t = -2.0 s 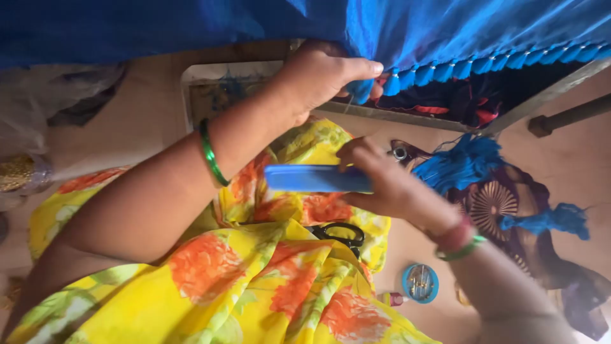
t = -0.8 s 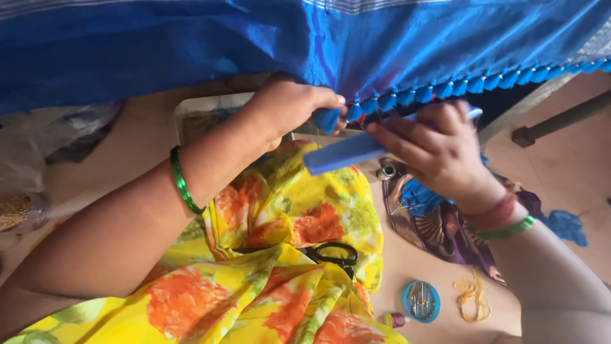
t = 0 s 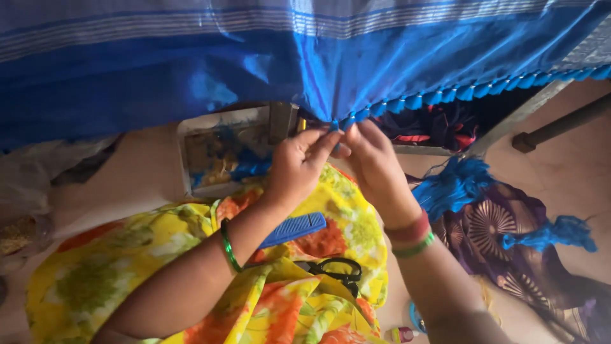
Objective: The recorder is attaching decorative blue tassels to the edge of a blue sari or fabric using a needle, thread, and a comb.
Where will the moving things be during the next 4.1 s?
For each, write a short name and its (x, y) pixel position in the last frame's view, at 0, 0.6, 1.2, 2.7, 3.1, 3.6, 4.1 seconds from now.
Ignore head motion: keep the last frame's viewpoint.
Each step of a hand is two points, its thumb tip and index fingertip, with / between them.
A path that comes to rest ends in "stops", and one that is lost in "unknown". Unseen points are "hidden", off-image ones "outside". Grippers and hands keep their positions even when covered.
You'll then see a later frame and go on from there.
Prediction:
blue sari with tassels: (315, 55) (240, 36) (244, 30) (284, 58) (274, 63) (278, 64) (287, 54)
short silver thread: hidden hidden hidden (315, 133) (332, 167) (316, 169) (348, 128)
left hand: (336, 137)/(342, 138) (341, 129)/(341, 137) (344, 125)/(343, 123) (324, 133)/(337, 131) (324, 123)/(333, 124) (332, 129)/(333, 137) (345, 138)/(344, 108)
right hand: (348, 124)/(339, 119) (340, 139)/(331, 143) outside (344, 165)/(327, 133) (352, 198)/(354, 157) (394, 193)/(389, 158) (356, 119)/(347, 109)

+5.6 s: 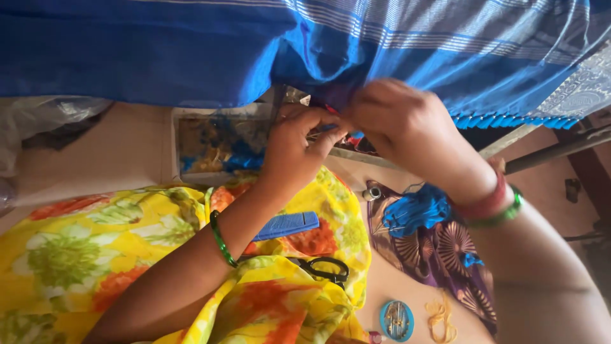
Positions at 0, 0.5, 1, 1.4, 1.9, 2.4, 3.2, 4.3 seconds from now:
blue sari with tassels: (315, 46) (299, 46) (307, 50) (299, 45) (307, 54) (305, 48) (311, 42) (317, 36)
short silver thread: hidden hidden (349, 139) (346, 134) (342, 129) (347, 132) hidden hidden
left hand: (338, 133)/(338, 124) (340, 132)/(341, 132) (341, 137)/(342, 130) (343, 140)/(351, 123) (335, 133)/(336, 123) (351, 140)/(341, 137) (350, 135)/(352, 130) (351, 144)/(350, 138)
right hand: (358, 126)/(348, 122) (346, 106)/(349, 100) (370, 148)/(359, 143) (358, 116)/(347, 114) (352, 127)/(351, 123) (359, 131)/(354, 134) (366, 145)/(363, 135) (365, 144)/(368, 125)

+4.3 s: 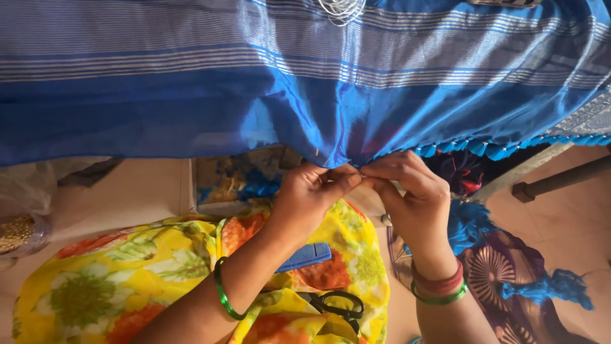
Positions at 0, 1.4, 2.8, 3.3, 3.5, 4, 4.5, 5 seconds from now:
blue sari with tassels: (315, 78) (343, 99) (350, 116) (348, 111) (346, 114) (338, 116) (353, 115) (357, 115)
short silver thread: hidden (356, 185) (357, 182) (367, 185) (367, 184) (368, 183) (368, 182) (373, 187)
left hand: (355, 182)/(354, 175) (355, 192)/(357, 186) (343, 170)/(337, 174) (360, 187)/(357, 180) (359, 189)/(355, 186) (344, 186)/(337, 183) (362, 190)/(360, 187) (369, 195)/(368, 190)
right hand: (367, 184)/(369, 166) (374, 183)/(376, 177) (383, 194)/(368, 190) (368, 202)/(368, 194) (376, 180)/(372, 177) (361, 186)/(349, 176) (375, 189)/(378, 184) (380, 191)/(382, 189)

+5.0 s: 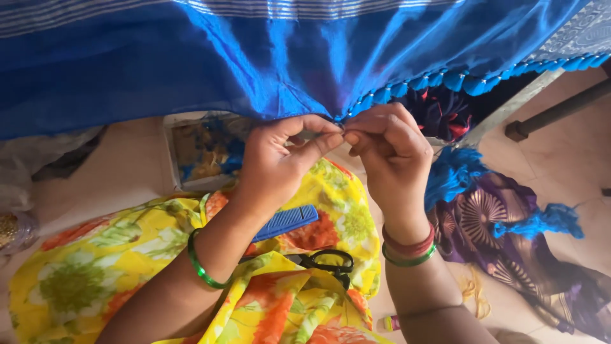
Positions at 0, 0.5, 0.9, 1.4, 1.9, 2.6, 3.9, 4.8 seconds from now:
black-handled scissors: (310, 261) (310, 261) (310, 261) (309, 267) (365, 276) (379, 191) (418, 160) (397, 158)
blue sari with tassels: (315, 53) (313, 54) (304, 59) (296, 64) (301, 53) (296, 60) (277, 56) (273, 58)
short silver thread: (342, 130) (330, 131) (321, 137) (316, 132) (312, 122) (305, 130) (299, 130) (303, 148)
left hand: (337, 138)/(337, 134) (313, 118)/(314, 113) (315, 155)/(316, 150) (313, 143)/(308, 141) (304, 123)/(298, 140) (297, 132)/(292, 135) (293, 139)/(289, 137) (298, 155)/(286, 166)
right hand: (350, 134)/(350, 131) (351, 128)/(363, 135) (326, 165)/(327, 160) (340, 284)/(321, 266) (382, 305)/(382, 294) (398, 244)/(404, 238) (473, 195)/(486, 179) (462, 180)/(472, 170)

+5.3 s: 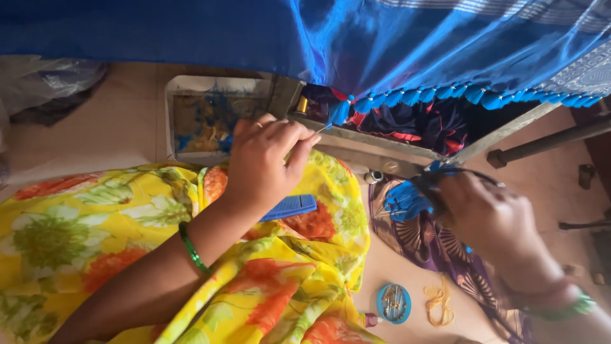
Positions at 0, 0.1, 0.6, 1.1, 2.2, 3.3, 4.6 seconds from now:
black-handled scissors: (393, 167) (380, 174) (304, 238) (304, 238) (304, 238) (381, 232) (399, 132)
blue sari with tassels: (315, 36) (315, 36) (315, 36) (315, 36) (324, 62) (329, 38) (322, 28)
left hand: (314, 137)/(302, 144) (306, 143)/(304, 145) (294, 204)/(292, 203) (304, 194)/(306, 183) (351, 117)/(343, 94) (364, 83)/(347, 72) (332, 104)/(339, 103)
right hand: (434, 200)/(449, 194) (409, 214)/(418, 201) (329, 230)/(324, 214) (387, 208)/(386, 204) (404, 271)/(407, 275) (394, 260)/(391, 239) (416, 187)/(441, 161)

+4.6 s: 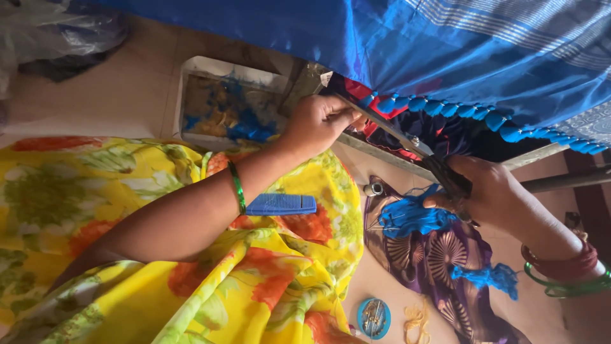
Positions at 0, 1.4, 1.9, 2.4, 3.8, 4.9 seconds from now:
black-handled scissors: (420, 149) (308, 250) (332, 245) (323, 252) stops
blue sari with tassels: (358, 40) (381, 45) (375, 79) (375, 96) (375, 96) hidden
long strand of blue silk threads: hidden hidden hidden hidden (450, 220) (349, 191)
left hand: (356, 113)/(361, 114) (368, 83)/(369, 82) (343, 90)/(354, 113) (310, 203)/(313, 207) (322, 212)/(321, 211) (336, 214)/(332, 195)
right hand: (426, 206)/(453, 183) (330, 270)/(324, 251) (365, 264)/(357, 246) (397, 247)/(397, 244) (444, 227)/(449, 226) (378, 184)/(372, 175)

